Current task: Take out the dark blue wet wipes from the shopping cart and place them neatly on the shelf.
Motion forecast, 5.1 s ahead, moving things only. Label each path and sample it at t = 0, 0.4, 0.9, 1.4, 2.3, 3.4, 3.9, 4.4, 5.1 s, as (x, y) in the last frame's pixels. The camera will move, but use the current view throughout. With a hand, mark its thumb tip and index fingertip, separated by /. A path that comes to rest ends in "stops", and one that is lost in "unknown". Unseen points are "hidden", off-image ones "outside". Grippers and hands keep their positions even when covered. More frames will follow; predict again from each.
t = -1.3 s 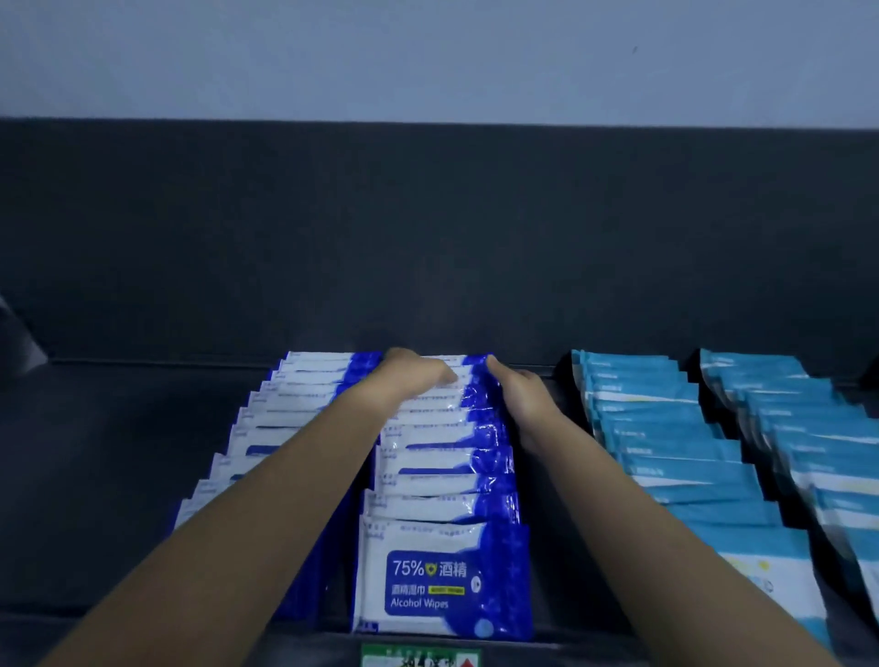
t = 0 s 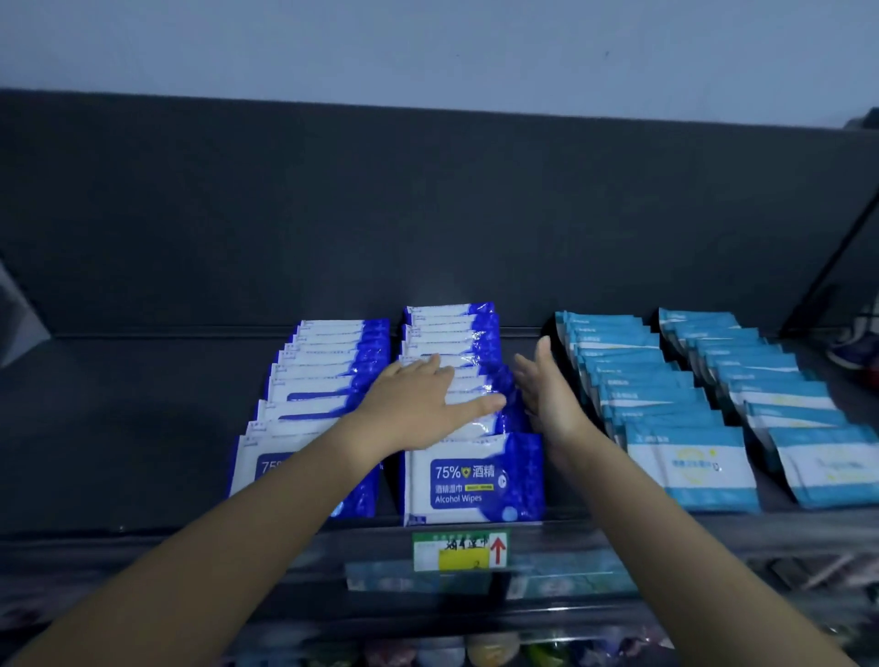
left hand: (503, 408)/(455, 358) (493, 492)/(464, 379) (334, 396)/(324, 359) (329, 372)/(327, 343) (312, 312)/(306, 320) (316, 326)/(297, 325) (413, 371)/(415, 362) (442, 378)/(442, 349) (447, 334)/(427, 311)
right hand: (534, 340)/(495, 357) (505, 373)/(489, 381) (338, 399)/(353, 362) (344, 395)/(359, 366) (352, 325)/(369, 332) (330, 350)/(373, 329) (438, 359)/(444, 346) (462, 365)/(470, 349) (476, 325)/(484, 320)

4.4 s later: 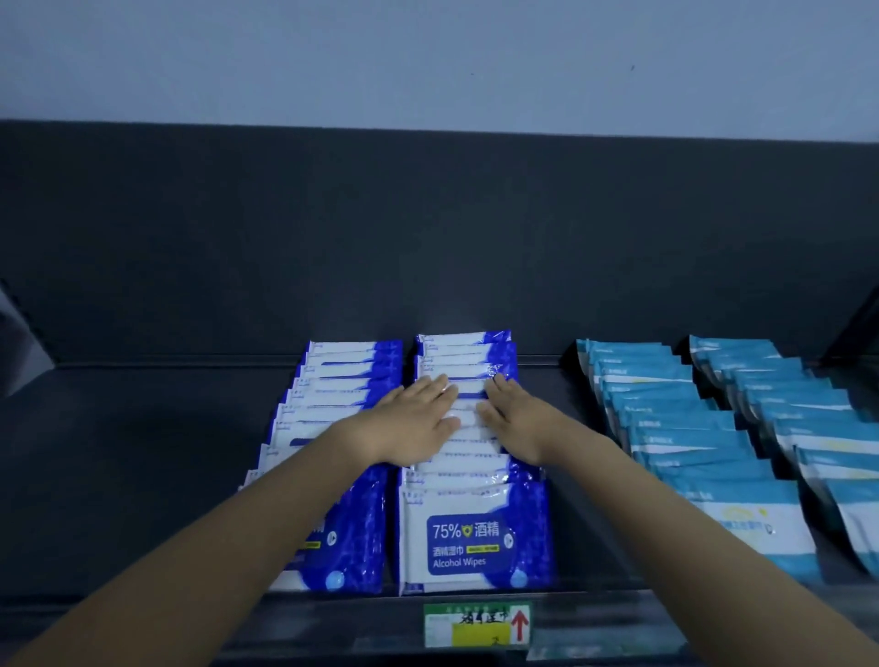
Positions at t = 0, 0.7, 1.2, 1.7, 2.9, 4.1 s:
row of dark blue alcohol wipe packs: (470, 447) (464, 460) (463, 464) (469, 458) (471, 453) (459, 460)
left hand: (457, 418)/(456, 383) (462, 366)/(440, 340) (458, 363)/(440, 355) (474, 408)/(457, 380) (500, 495)/(477, 427) (465, 351)/(437, 348)
right hand: (479, 402)/(487, 382) (492, 355)/(501, 349) (504, 351)/(506, 375) (480, 409)/(479, 405) (512, 473)/(523, 429) (502, 355)/(496, 364)

